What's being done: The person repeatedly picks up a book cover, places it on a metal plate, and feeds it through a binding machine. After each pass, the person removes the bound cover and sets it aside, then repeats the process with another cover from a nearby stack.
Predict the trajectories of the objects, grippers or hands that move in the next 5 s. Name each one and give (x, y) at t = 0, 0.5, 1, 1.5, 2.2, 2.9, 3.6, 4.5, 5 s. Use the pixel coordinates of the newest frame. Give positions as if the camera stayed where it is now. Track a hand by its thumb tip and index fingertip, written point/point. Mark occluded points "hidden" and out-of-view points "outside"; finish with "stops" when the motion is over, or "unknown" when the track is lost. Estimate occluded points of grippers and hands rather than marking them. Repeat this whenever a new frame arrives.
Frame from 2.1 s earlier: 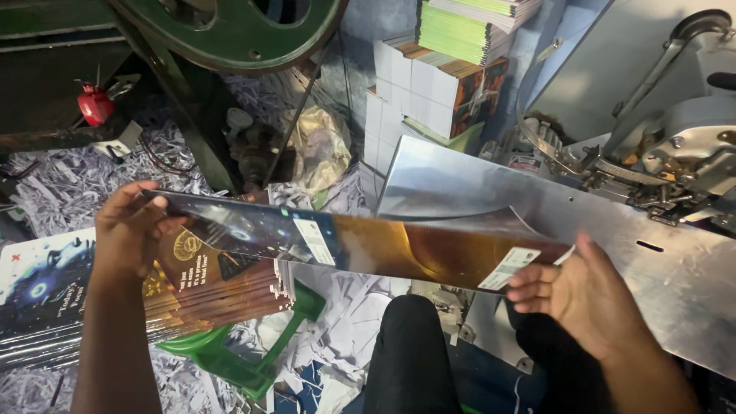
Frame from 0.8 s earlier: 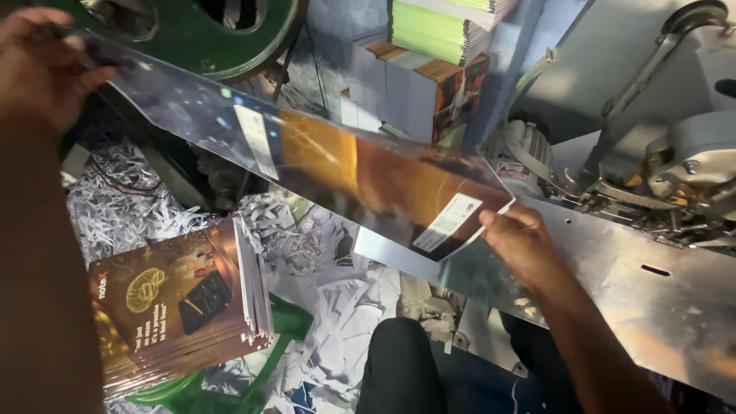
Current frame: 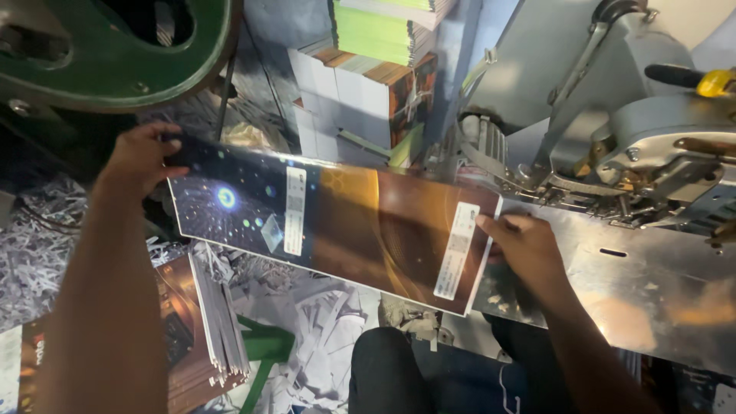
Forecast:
glossy blue and brown book cover with pages: (322, 224) (357, 229) (409, 238) (444, 243) (462, 243) (492, 251) (520, 258) (569, 265) (621, 277)
left hand: (180, 146)/(182, 133) (230, 156)/(230, 142) (275, 162)/(276, 147) (308, 162)/(312, 147) (319, 162)/(323, 148) (342, 171)/(342, 158) (367, 176)/(365, 158) (409, 182)/(405, 165) (445, 198)/(436, 185)
right hand: (483, 220)/(482, 229) (526, 227)/(531, 240) (591, 237)/(596, 254) (633, 242)/(637, 259) (655, 262)/(671, 216) (692, 269)/(709, 228) (714, 273)/outside outside (655, 246)/(672, 217)

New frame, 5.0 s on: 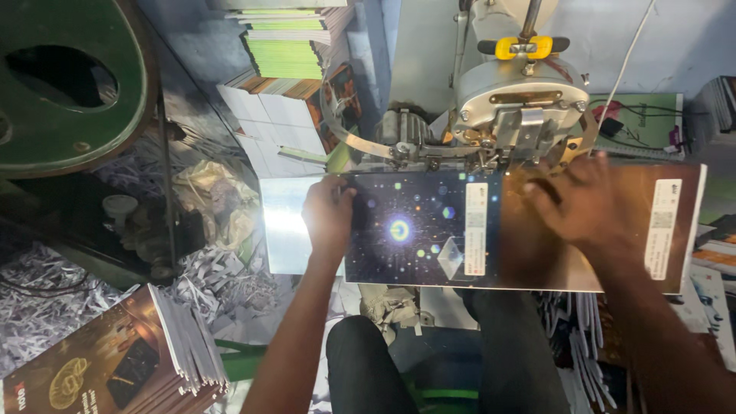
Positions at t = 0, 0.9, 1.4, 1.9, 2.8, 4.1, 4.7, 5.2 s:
glossy blue and brown book cover with pages: (506, 228) (548, 231) (584, 228) (597, 229) (647, 227) outside outside outside
left hand: (351, 192)/(340, 182) (374, 201)/(381, 188) (408, 204)/(417, 186) (421, 200)/(430, 188) (457, 226)/(471, 195) (459, 232)/(468, 197) (461, 235)/(470, 197) (463, 242)/(471, 203)
right hand: (529, 194)/(540, 167) (532, 199)/(543, 167) (529, 198)/(540, 163) (533, 196)/(547, 162) (539, 199)/(552, 164) outside outside (629, 324)/(627, 306)

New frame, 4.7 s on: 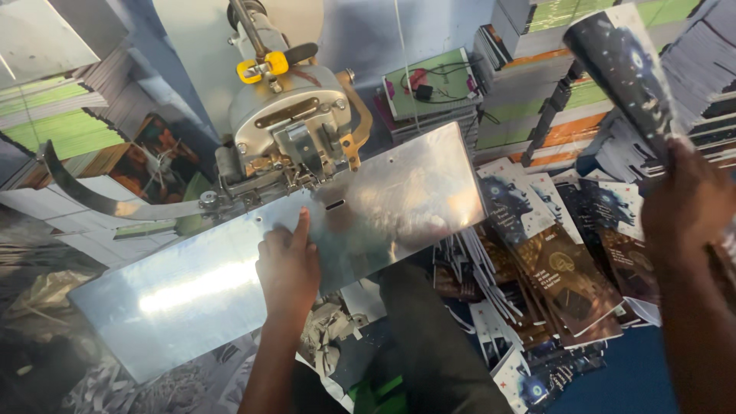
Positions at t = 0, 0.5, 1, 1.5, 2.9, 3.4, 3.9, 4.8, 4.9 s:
glossy blue and brown book cover with pages: (655, 144) (647, 244) (647, 244) (647, 244) hidden hidden hidden hidden hidden
left hand: (314, 250)/(305, 212) (317, 255)/(307, 217) (311, 256)/(302, 220) (269, 264)/(254, 243) outside outside outside outside outside
right hand: (684, 173)/(683, 154) (502, 255)/(497, 240) (493, 203)/(497, 173) (366, 232)/(348, 211) (193, 275)/(175, 235) (191, 276)/(174, 238) (195, 274)/(177, 237) (194, 276)/(171, 237) (187, 295)/(165, 273)

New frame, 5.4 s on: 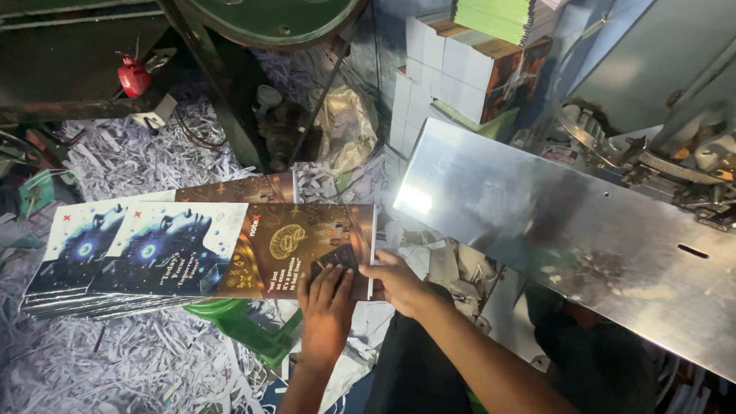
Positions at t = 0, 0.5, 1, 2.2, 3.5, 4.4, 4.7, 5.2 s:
glossy blue and brown book cover with pages: (236, 250) (251, 252) (257, 255) (328, 244) (338, 228) (351, 125) (387, 148) (427, 170)
left hand: (353, 294)/(350, 268) (311, 210)/(308, 186) (314, 211)/(312, 203) (205, 180)/(175, 181) (164, 164)/(165, 144) (195, 23)/(197, 18) (271, 52)/(270, 50) (323, 80)/(324, 81)
right hand: (364, 269)/(358, 258) (386, 270)/(385, 244) (390, 270)/(394, 243) (495, 300)/(479, 314) (559, 275)/(535, 276) (536, 190)/(521, 189) (551, 178)/(542, 178) (593, 195)/(590, 216)

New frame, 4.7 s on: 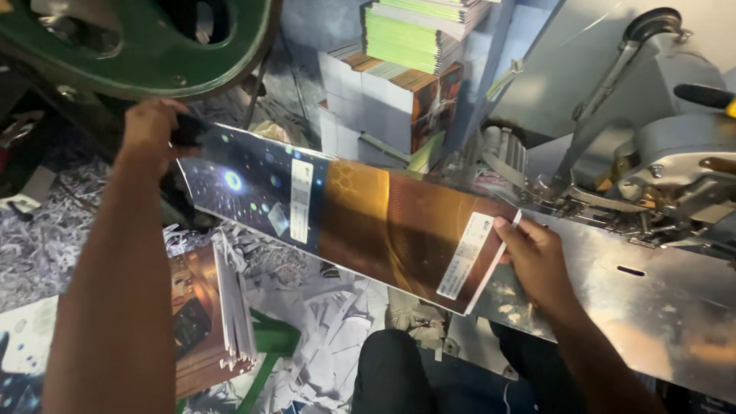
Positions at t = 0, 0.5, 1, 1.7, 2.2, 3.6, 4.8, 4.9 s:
glossy blue and brown book cover with pages: (328, 213) (373, 230) (413, 239) (458, 252) (471, 256) (534, 274) (590, 293) (600, 296)
left hand: (180, 115)/(178, 113) (246, 138)/(248, 138) (296, 145)/(297, 147) (341, 155)/(340, 154) (350, 155)/(350, 156) (406, 170)/(389, 167) (463, 185)/(431, 170) (459, 190)/(426, 176)
right hand: (499, 223)/(491, 221) (541, 234)/(541, 252) (591, 244)/(591, 258) (649, 264)/(692, 265) (665, 279)/(682, 243) outside outside outside

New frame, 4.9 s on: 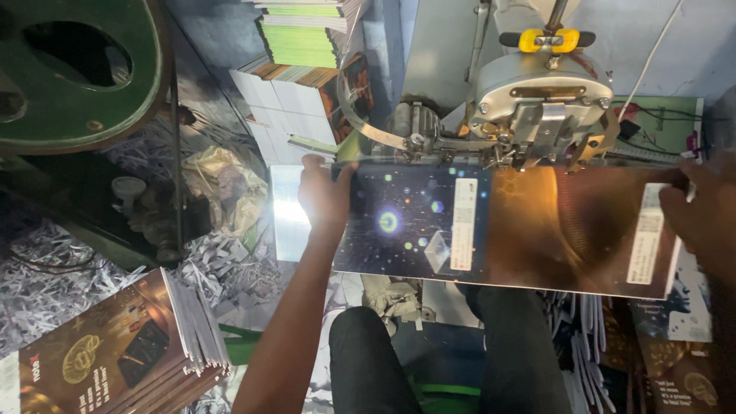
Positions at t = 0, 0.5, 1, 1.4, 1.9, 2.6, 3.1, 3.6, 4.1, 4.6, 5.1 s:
glossy blue and brown book cover with pages: (495, 227) (535, 226) (544, 226) (581, 227) (616, 228) (652, 229) (666, 231) (665, 230) (704, 240) outside outside
left hand: (353, 166)/(322, 161) (369, 191)/(377, 179) (378, 192)/(387, 180) (410, 198)/(420, 180) (435, 200)/(446, 180) (468, 202)/(479, 183) (482, 203)/(494, 184) (478, 207)/(492, 182) (478, 211)/(483, 179) (486, 212)/(492, 178) (485, 211)/(490, 179)
right hand: (668, 201)/(672, 183) (546, 189)/(555, 159) (556, 190)/(569, 169) (533, 192)/(543, 161) (560, 192)/(570, 167) (542, 194)/(546, 161) (557, 195)/(562, 163) (636, 207)/(617, 156) (696, 216)/(689, 180) outside outside

